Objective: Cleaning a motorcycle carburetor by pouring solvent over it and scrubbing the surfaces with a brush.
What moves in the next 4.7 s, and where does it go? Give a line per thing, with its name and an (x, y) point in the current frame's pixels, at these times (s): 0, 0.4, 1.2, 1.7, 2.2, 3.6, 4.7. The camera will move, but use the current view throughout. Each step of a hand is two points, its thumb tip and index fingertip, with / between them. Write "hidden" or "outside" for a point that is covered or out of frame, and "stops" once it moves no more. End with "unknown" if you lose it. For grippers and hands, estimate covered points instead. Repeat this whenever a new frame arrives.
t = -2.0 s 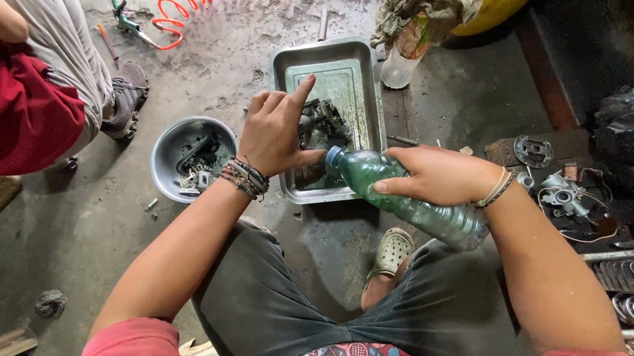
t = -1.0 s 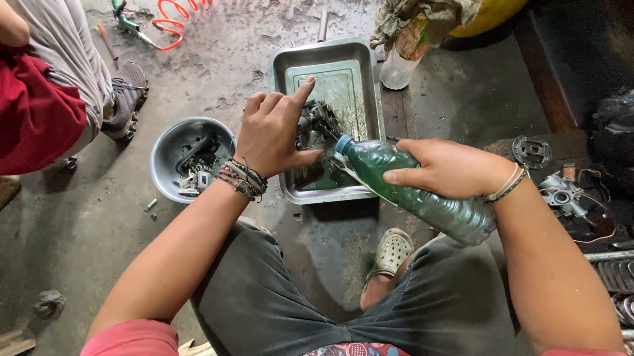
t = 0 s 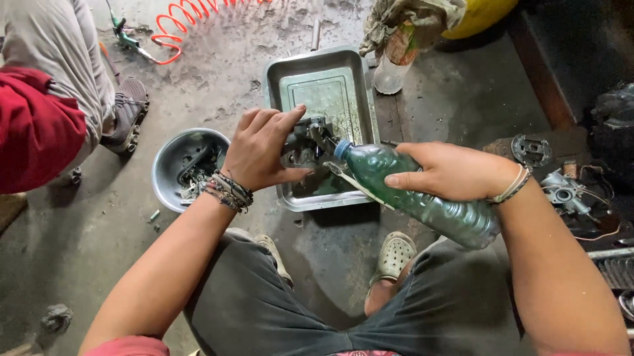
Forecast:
plastic bottle with blue cap and green solvent: (418, 194) (420, 193) (412, 200) (413, 195) (415, 192) (414, 197) (435, 99)
dirty metal carburetor: (307, 141) (309, 139) (303, 135) (302, 131) (302, 127) (306, 132) (294, 113)
left hand: (315, 170)/(301, 105) (316, 171)/(300, 105) (310, 159)/(281, 90) (311, 149)/(270, 85) (302, 133)/(261, 80) (308, 151)/(272, 89) (270, 107)/(251, 98)
right hand: (387, 181)/(400, 153) (390, 180)/(402, 151) (380, 190)/(392, 164) (384, 178)/(394, 164) (385, 173)/(396, 163) (383, 187)/(395, 171) (420, 115)/(447, 76)

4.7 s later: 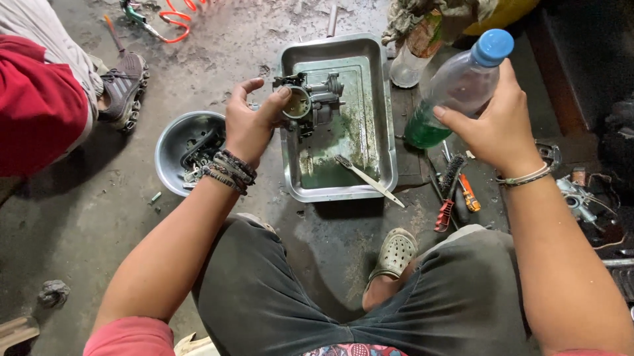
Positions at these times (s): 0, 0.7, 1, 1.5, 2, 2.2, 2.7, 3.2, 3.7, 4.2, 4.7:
plastic bottle with blue cap and green solvent: (458, 93) (432, 87) (434, 88) (433, 83) stops
dirty metal carburetor: (308, 100) (318, 105) (318, 101) (314, 91) (310, 96) (308, 98) (307, 99) (307, 99) (315, 106) (325, 132) (326, 136)
white toothbrush: (369, 181) (369, 181) (369, 181) (371, 184) (340, 171) (334, 174) (337, 179) (339, 177) (352, 134) (332, 135) (335, 145)
left hand: (285, 91)/(264, 82) (293, 92)/(267, 83) (296, 90)/(272, 83) (294, 79)/(275, 77) (289, 83)/(267, 78) (287, 86)/(266, 80) (283, 88)/(264, 83) (285, 84)/(272, 86) (295, 92)/(277, 88) (324, 118)/(291, 93) (328, 122)/(298, 99)
right hand: (438, 110)/(470, 70) (416, 101)/(449, 70) (413, 116)/(443, 70) (380, 186)/(388, 175) (371, 173)/(377, 170) (365, 168)/(365, 162) (364, 171)/(370, 165) (367, 173)/(368, 164) (395, 138)/(398, 125) (391, 125)/(384, 118) (378, 149)/(376, 138)

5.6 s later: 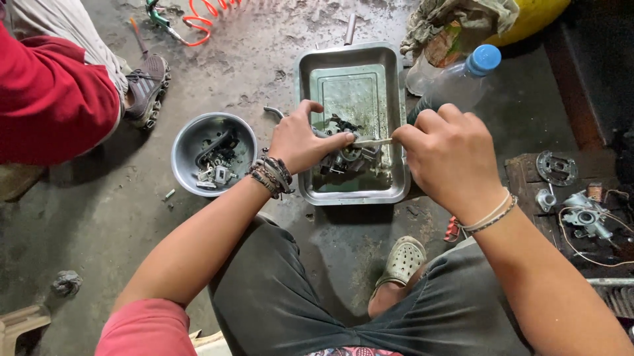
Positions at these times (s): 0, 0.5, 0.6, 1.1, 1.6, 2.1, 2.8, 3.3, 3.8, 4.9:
dirty metal carburetor: (345, 149) (347, 151) (347, 152) (349, 153) (350, 150) (350, 151) (350, 153) (352, 154) (362, 163) (361, 167)
white toothbrush: (382, 141) (387, 143) (383, 151) (385, 146) (394, 137) (384, 142) (396, 147) (401, 144) (388, 155) (389, 152)
left hand: (356, 134)/(323, 112) (362, 138)/(329, 118) (362, 139)/(329, 120) (360, 131)/(330, 125) (352, 123)/(330, 125) (343, 120)/(332, 123) (346, 123)/(336, 122) (350, 123)/(340, 117) (360, 127)/(350, 111) (363, 143)/(355, 119)
right hand: (416, 146)/(411, 144) (413, 154)/(412, 148) (410, 159)/(407, 152) (412, 151)/(406, 143) (418, 146)/(415, 135) (408, 155)/(402, 149) (425, 151)/(420, 144) (424, 148)/(424, 140) (407, 156)/(404, 151) (406, 152)/(406, 147)

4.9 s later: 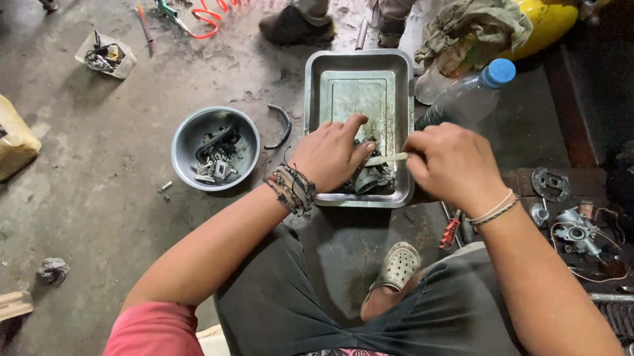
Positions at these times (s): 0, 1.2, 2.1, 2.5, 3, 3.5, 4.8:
dirty metal carburetor: (368, 170) (350, 145) (353, 146) (356, 145) (359, 147) stops
white toothbrush: (396, 157) (382, 182) (388, 146) (386, 146) (377, 151) (371, 145) (378, 138)
left hand: (372, 147)/(364, 123) (366, 142)/(332, 111) (377, 123)/(344, 112) (373, 124)/(343, 109) (375, 128)/(344, 108) (374, 127)/(342, 109) (376, 131)/(346, 115)
right hand: (413, 158)/(413, 154) (396, 180)/(395, 177) (404, 140)/(405, 140) (412, 151)/(410, 140) (412, 170)/(397, 160) (395, 169)/(384, 155) (410, 164)/(388, 147)

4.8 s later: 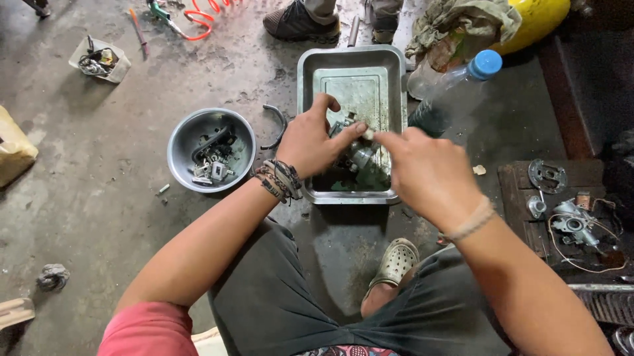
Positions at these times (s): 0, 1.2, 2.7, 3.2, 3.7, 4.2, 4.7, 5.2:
dirty metal carburetor: (354, 146) (356, 147) (352, 138) (349, 139) (349, 140) (341, 135) (343, 129) (345, 128)
white toothbrush: (371, 135) (380, 136) (357, 157) (375, 146) (360, 159) (376, 127) (372, 108) (372, 112)
left hand: (368, 128)/(338, 113) (364, 121)/(337, 109) (365, 110)/(330, 99) (365, 112)/(333, 102) (360, 109)/(334, 104) (343, 94)/(325, 108) (339, 130)/(322, 111) (336, 134)/(329, 112)
right hand: (403, 160)/(381, 144) (419, 153)/(402, 148) (388, 160)/(374, 161) (410, 149)/(401, 143) (386, 163)/(380, 156) (374, 155)/(374, 143) (367, 128)/(369, 125) (372, 128)/(375, 117)

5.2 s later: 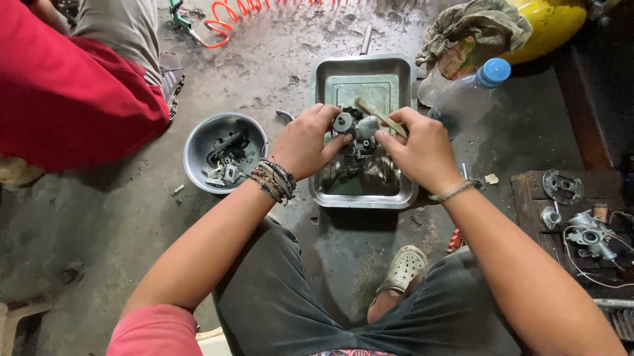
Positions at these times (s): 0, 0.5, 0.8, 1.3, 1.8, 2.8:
white toothbrush: (382, 118) (383, 191) (373, 184) (376, 185) (388, 154) (409, 154)
left hand: (347, 139)/(340, 117) (339, 141)/(329, 129) (340, 144)/(327, 133) (339, 145)/(329, 129) (349, 147)/(340, 130) (341, 140)/(330, 121)
right hand: (383, 133)/(386, 123) (400, 188)/(399, 186) (385, 182)/(389, 179) (394, 183)/(393, 180) (410, 162)/(403, 156) (427, 159)/(426, 157)

